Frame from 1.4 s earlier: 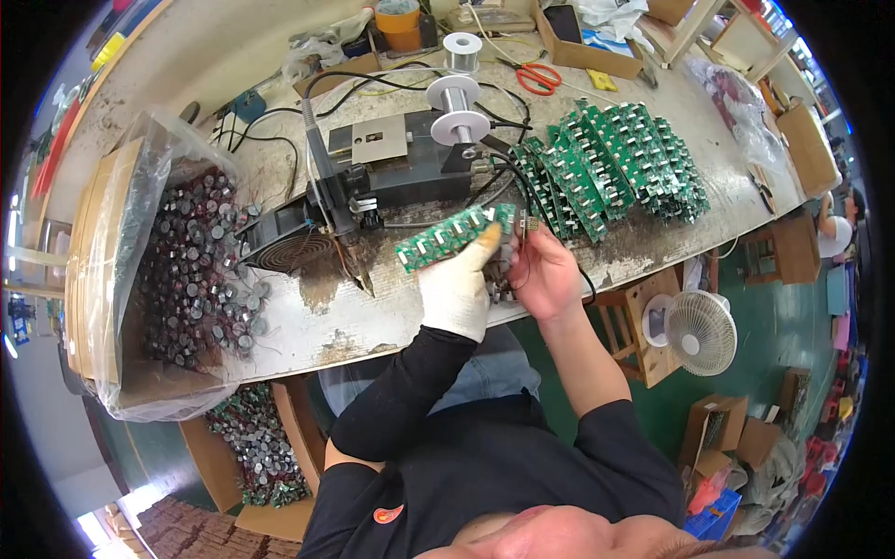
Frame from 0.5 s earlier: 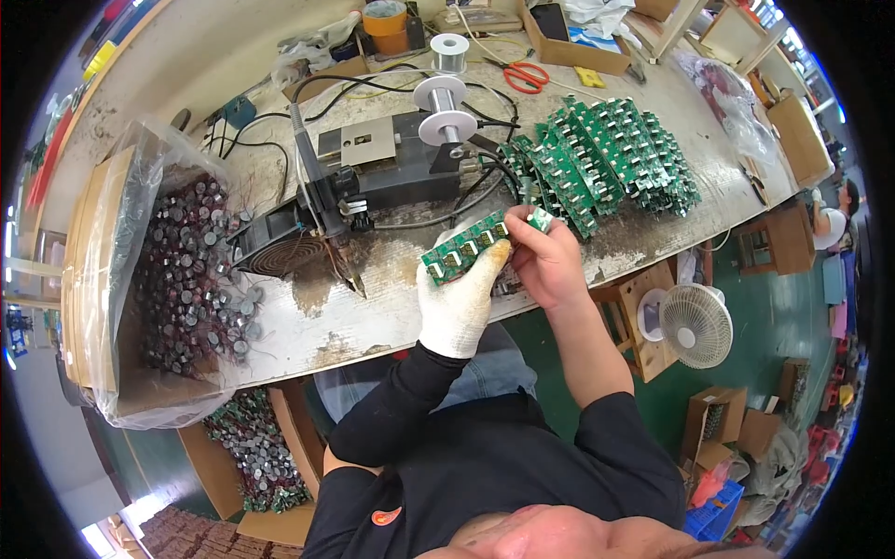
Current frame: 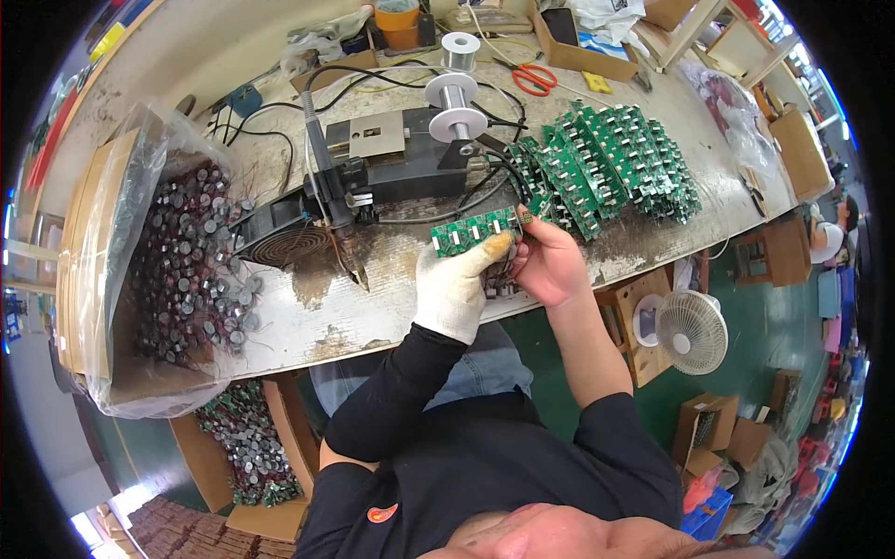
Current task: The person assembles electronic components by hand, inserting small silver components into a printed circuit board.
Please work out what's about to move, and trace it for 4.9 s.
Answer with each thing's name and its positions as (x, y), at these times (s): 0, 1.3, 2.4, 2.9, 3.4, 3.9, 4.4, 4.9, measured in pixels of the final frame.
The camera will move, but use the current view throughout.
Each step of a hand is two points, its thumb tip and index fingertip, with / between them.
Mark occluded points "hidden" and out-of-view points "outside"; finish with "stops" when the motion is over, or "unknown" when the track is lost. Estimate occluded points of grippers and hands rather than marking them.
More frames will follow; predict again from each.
green circuit board strip with wired components: (475, 232) (511, 223) (417, 309) (203, 465) hidden hidden hidden hidden
green circuit board strip: hidden hidden hidden hidden hidden (613, 217) (549, 247) (559, 240)
small round silver component with wires: hidden hidden hidden hidden hidden hidden (256, 318) (192, 320)
left hand: (502, 238)/(504, 226) (497, 243)/(487, 226) (449, 327)/(446, 324) (202, 450)/(209, 450) (252, 402)/(225, 403) (300, 381)/(282, 372) (269, 342)/(270, 333) (190, 328)/(193, 318)
right hand: (529, 207)/(516, 215) (516, 222)/(517, 198) (595, 215)/(604, 182) (610, 170)/(616, 151) (635, 187)/(648, 175) (637, 214)/(641, 205) (548, 250)/(559, 225) (560, 242)/(574, 212)

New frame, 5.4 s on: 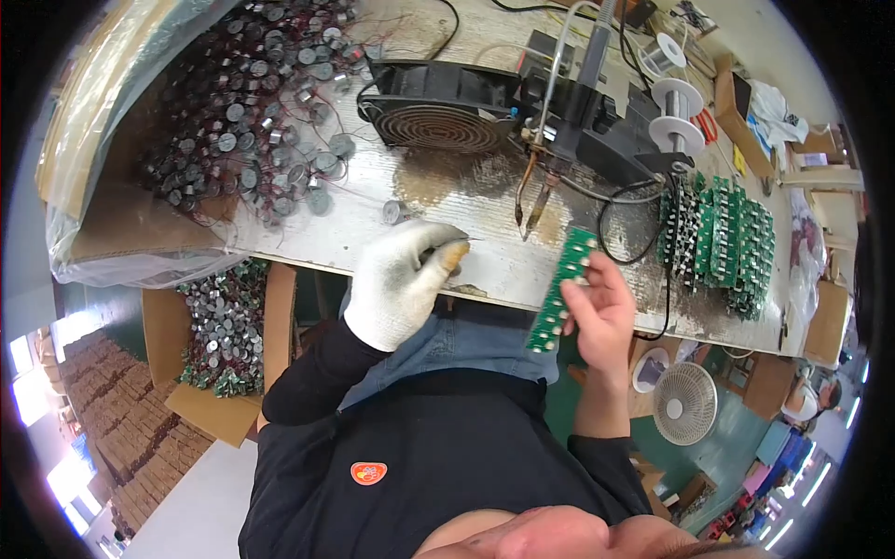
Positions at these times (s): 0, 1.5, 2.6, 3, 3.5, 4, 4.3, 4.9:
green circuit board strip: (561, 289) (519, 293) (521, 296) (523, 294) (517, 295) (527, 283) stops
small round silver component with wires: (394, 212) (424, 218) (422, 219) (428, 216) (425, 215) (441, 190) stops
left hand: (461, 249)/(460, 241) (497, 242)/(498, 249) (497, 245)/(494, 247) (510, 244)/(504, 245) (503, 245)/(499, 249) (364, 220)/(378, 188) (353, 198)/(368, 177) (265, 165)/(277, 159)
right hand: (567, 287)/(578, 252) (521, 296)/(533, 263) (520, 298)/(531, 263) (528, 295)/(539, 259) (522, 296)/(533, 261) (534, 283)/(543, 248) (534, 281)/(540, 245) (537, 274)/(542, 243)

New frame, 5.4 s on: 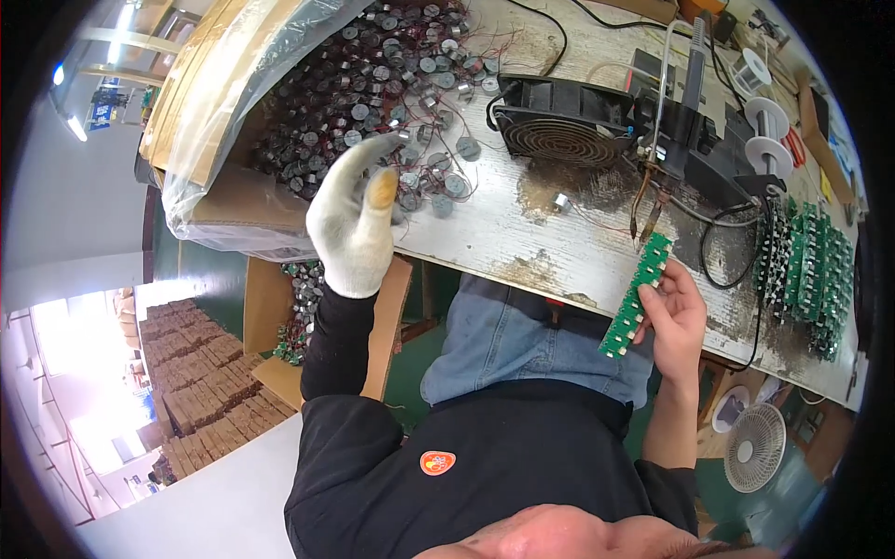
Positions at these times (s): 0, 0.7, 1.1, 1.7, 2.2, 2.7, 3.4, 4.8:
small round silver component with wires: hidden (463, 151) (472, 174) (487, 213) (538, 237) hidden hidden hidden
left hand: (384, 170)/(376, 145) (462, 168)/(435, 148) (443, 153)/(440, 139) (517, 234)/(511, 222) (608, 273)/(601, 273) (612, 264)/(606, 268) (611, 266)/(603, 269) (614, 246)/(611, 257)

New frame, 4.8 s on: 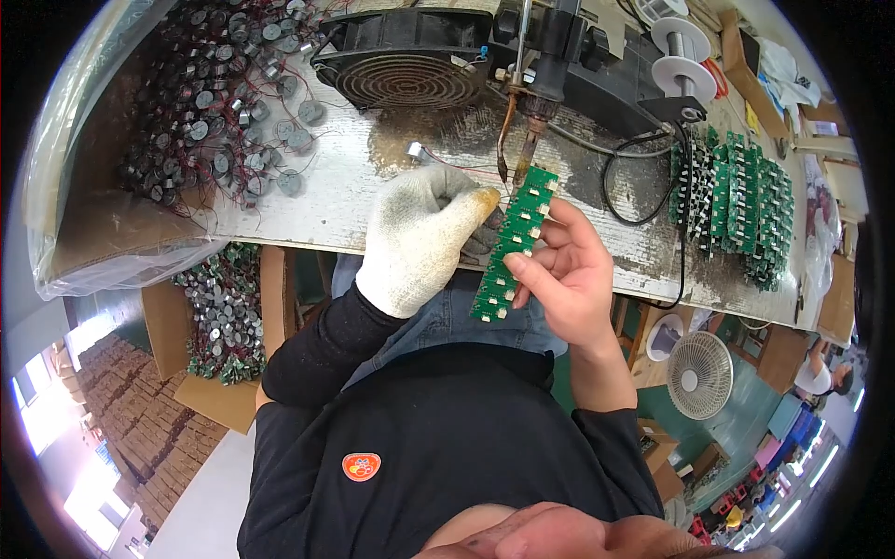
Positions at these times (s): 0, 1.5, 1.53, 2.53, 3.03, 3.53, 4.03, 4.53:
green circuit board strip: (513, 245) (538, 212) (538, 211) (538, 213) (540, 213) (538, 214) (530, 211) (524, 216)
small round silver component with wires: hidden (301, 145) (301, 145) (304, 184) (332, 198) (316, 202) (368, 179) (411, 189)
left hand: (488, 192)/(488, 204) (289, 150)/(280, 146) (285, 151)/(277, 146) (339, 188)/(305, 180) (349, 201)/(334, 193) (298, 169)/(297, 166) (407, 197)/(413, 186) (479, 215)/(478, 214)
right hand: (516, 262)/(533, 199) (528, 237)/(556, 174) (528, 237)/(555, 174) (527, 239)/(555, 174) (530, 241)/(556, 173) (528, 240)/(556, 173) (514, 252)/(556, 173) (506, 262)/(552, 176)

